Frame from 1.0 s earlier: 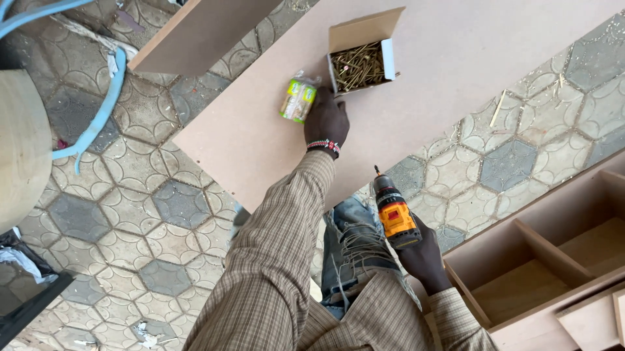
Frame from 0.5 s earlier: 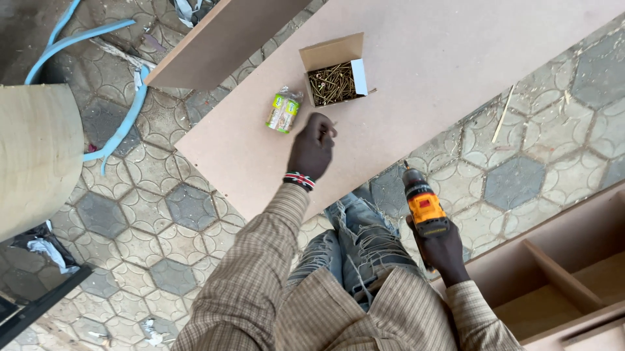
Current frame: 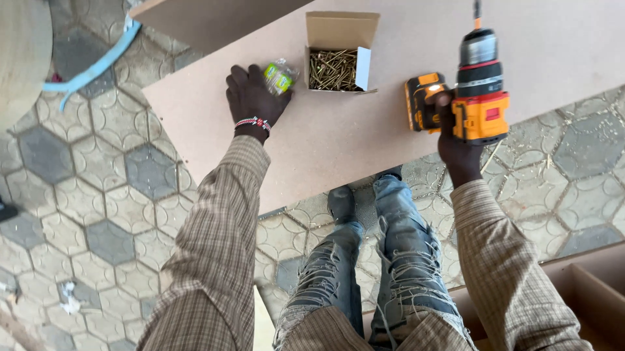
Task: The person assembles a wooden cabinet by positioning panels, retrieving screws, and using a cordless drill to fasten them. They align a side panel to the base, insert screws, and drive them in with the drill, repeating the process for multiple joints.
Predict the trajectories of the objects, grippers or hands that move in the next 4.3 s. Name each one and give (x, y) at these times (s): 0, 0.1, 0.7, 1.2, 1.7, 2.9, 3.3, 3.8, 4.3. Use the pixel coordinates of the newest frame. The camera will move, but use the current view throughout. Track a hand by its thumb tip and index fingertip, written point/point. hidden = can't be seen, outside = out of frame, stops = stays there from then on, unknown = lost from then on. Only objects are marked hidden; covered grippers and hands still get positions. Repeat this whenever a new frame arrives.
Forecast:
orange and black cordless drill: (471, 98) (465, 98) (461, 103) (461, 103) (461, 103) (461, 103) (462, 104) (521, 99) outside
small plastic packet with green label: (278, 78) (277, 82) (282, 115) (269, 102) (272, 97) (263, 110) (263, 110) (263, 110) hidden
brass screw: hidden hidden hidden hidden (261, 96) (365, 157) (446, 109) (549, 47) outside
left hand: (290, 96)/(255, 75) (291, 95)/(257, 82) (271, 100)/(287, 115) (253, 85)/(278, 103) (256, 82)/(281, 100) (293, 111)/(270, 120) (364, 108)/(375, 110) (418, 103)/(410, 107) outside
right hand: (431, 104)/(433, 102) (441, 106)/(443, 95) (332, 82)/(329, 70) (318, 88)/(321, 81) (268, 97)/(263, 94) (372, 157)/(360, 148) (433, 163)/(457, 157) (466, 120)/(481, 93) outside

